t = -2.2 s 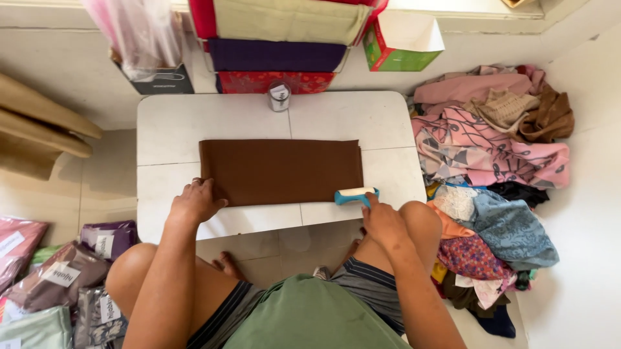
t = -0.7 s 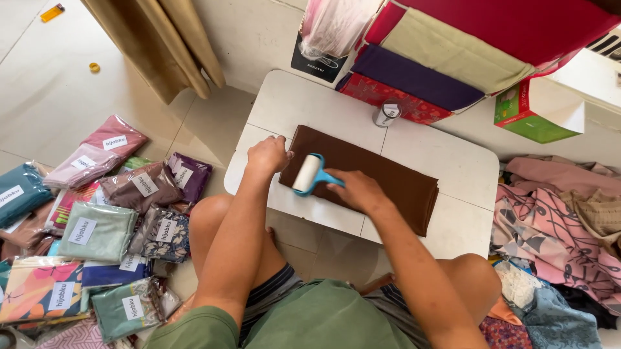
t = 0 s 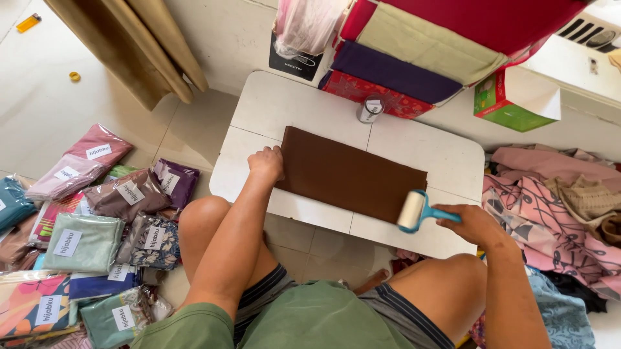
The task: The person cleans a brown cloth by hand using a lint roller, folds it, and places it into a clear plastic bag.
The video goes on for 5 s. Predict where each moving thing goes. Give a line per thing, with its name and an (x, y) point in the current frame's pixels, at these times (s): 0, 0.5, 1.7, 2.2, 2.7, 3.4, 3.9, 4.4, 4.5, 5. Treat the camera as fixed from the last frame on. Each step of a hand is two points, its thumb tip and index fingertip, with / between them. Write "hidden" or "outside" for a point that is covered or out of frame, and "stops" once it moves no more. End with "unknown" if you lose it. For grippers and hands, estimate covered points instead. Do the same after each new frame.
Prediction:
blue lint roller: (422, 212) (328, 160) (345, 161) (401, 178) (436, 190) (411, 195) (404, 211) (293, 179) (278, 175) (387, 209)
left hand: (280, 168)/(273, 155) (273, 145)/(259, 133) (277, 171)/(289, 144) (272, 169)/(284, 145) (275, 171)/(284, 143) (279, 179)/(287, 143) (285, 168)/(281, 149) (284, 151)/(279, 132) (282, 149)/(277, 131) (272, 176)/(275, 169)
right hand: (439, 223)/(433, 209) (341, 164)/(335, 154) (365, 169)/(358, 156) (418, 188)/(413, 175) (451, 202)/(450, 191) (414, 204)/(418, 197) (420, 218)/(411, 206) (306, 186)/(299, 174) (291, 184)/(284, 170) (406, 218)/(396, 204)

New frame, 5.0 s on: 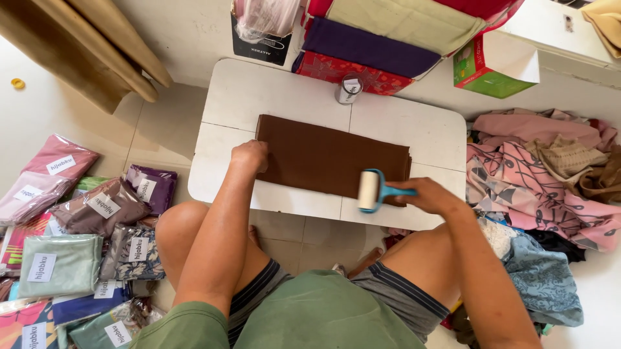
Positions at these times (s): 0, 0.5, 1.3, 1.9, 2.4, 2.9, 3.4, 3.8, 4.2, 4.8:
brown cloth: (332, 160) (332, 160) (332, 160) (332, 160) (332, 160) (332, 160) (339, 147) (350, 160) (351, 167) (333, 151)
blue lint roller: (378, 191) (383, 155) (291, 135) (425, 160) (536, 43) (526, 71) stops
left hand: (256, 168)/(258, 159) (261, 162)/(256, 153) (262, 143)/(260, 122) (276, 159)/(273, 140) (270, 176)/(274, 153) (269, 166)/(274, 145) (277, 149)/(276, 145) (278, 145)/(281, 140) (280, 126)/(283, 120) (262, 161)/(278, 124)
right hand: (398, 200)/(387, 186) (399, 162)/(391, 149) (312, 139)/(301, 128) (445, 165)/(434, 155) (538, 64)/(559, 47) (391, 162)/(401, 145) (390, 184)/(390, 175) (429, 177)/(424, 170) (434, 158)/(430, 150) (391, 191)/(393, 147)

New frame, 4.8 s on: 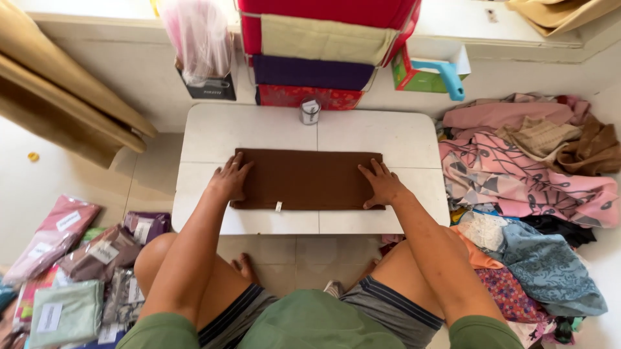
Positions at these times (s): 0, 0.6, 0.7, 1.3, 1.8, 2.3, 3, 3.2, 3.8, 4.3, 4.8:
blue lint roller: (442, 73) (436, 73) (449, 73) (375, 174) (376, 170) (342, 173) (257, 168) (264, 173) (247, 173) (367, 180) (345, 198)
left hand: (241, 199)/(253, 162) (241, 200)/(249, 197) (241, 195)/(245, 192) (251, 205)/(246, 191) (248, 201)/(241, 190) (247, 202)/(237, 193) (230, 190)/(231, 189) (230, 190)/(230, 189) (233, 191)/(237, 187) (233, 204)/(237, 199) (235, 208)/(243, 203)
right hand: (366, 209)/(360, 166) (446, 90)/(456, 58) (457, 94)/(472, 70) (391, 179)/(382, 168) (392, 172)/(382, 163) (357, 176)/(347, 167) (272, 171)/(263, 162) (276, 171)/(267, 166) (265, 175)/(253, 166) (386, 186)/(374, 173) (364, 203)/(352, 192)

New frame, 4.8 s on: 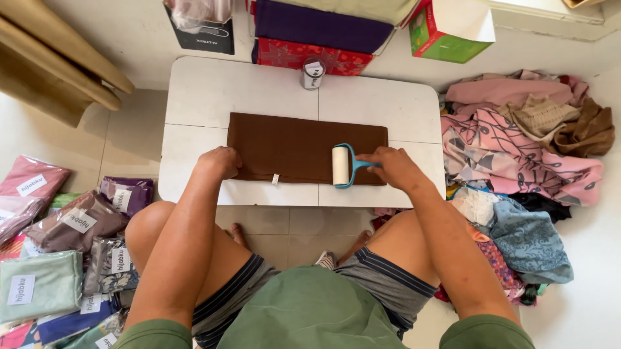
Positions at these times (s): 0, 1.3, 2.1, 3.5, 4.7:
brown cloth: (308, 149) (308, 149) (308, 149) (308, 149) (362, 156)
blue lint roller: (349, 165) (249, 171) (370, 165) (470, 47) (470, 42)
left hand: (229, 171)/(237, 166) (220, 163)/(219, 157) (245, 175)/(245, 161) (258, 158)/(250, 141) (385, 141)/(366, 125)
right hand: (370, 170)/(358, 158) (264, 175)/(252, 165) (389, 171)/(378, 159) (457, 50)/(488, 29) (423, 126)/(430, 125)

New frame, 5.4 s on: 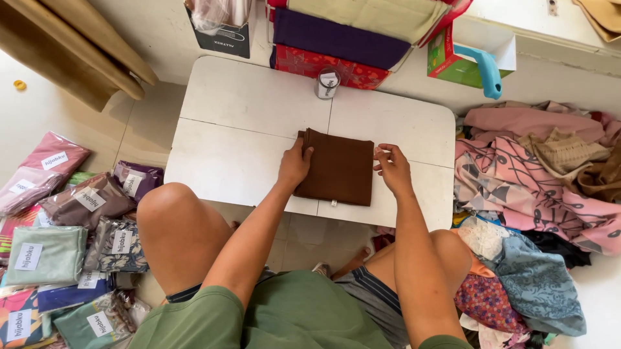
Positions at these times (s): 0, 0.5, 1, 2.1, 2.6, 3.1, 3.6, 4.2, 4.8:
blue lint roller: (482, 65) (482, 65) (482, 65) (364, 174) (355, 163) (353, 147) (359, 187) (320, 181) (355, 159)
left hand: (311, 150)/(302, 141) (329, 177)/(329, 152) (311, 181)/(298, 133) (286, 192)/(298, 176) (282, 194)/(289, 175) (281, 196)/(287, 176) (281, 191)/(288, 175) (272, 175)/(278, 162) (274, 172)/(276, 164)
right hand: (376, 149)/(379, 148) (359, 162)/(367, 142) (337, 173)/(357, 143) (368, 191)/(372, 175) (357, 177)/(365, 165) (356, 165)/(363, 152) (377, 199)/(370, 183) (335, 189)/(327, 175) (373, 167)/(364, 153)

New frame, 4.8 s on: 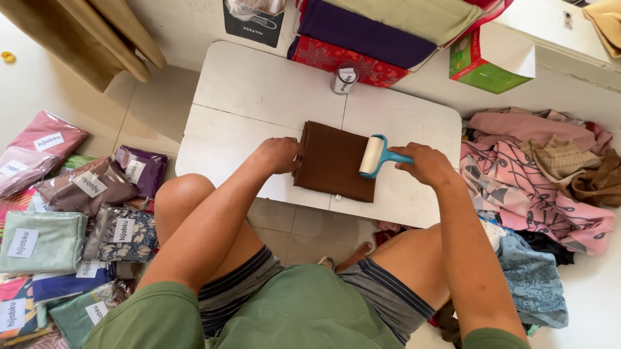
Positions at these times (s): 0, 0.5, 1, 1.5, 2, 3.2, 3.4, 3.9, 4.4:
blue lint roller: (380, 156) (329, 136) (411, 152) (519, 48) (534, 71) stops
left hand: (297, 164)/(298, 156) (298, 186)/(304, 177) (305, 176)/(300, 172) (319, 146)/(327, 120) (319, 146)/(325, 139) (296, 169)/(308, 162) (318, 188)/(299, 176) (303, 172)/(307, 149) (301, 177)/(317, 152)
right hand: (399, 165)/(389, 151) (349, 145)/(340, 129) (431, 169)/(427, 150) (513, 79)/(539, 64) (401, 136)/(423, 106) (376, 193)/(372, 185) (364, 200)/(372, 189) (365, 198)/(365, 167) (504, 71)/(554, 68)

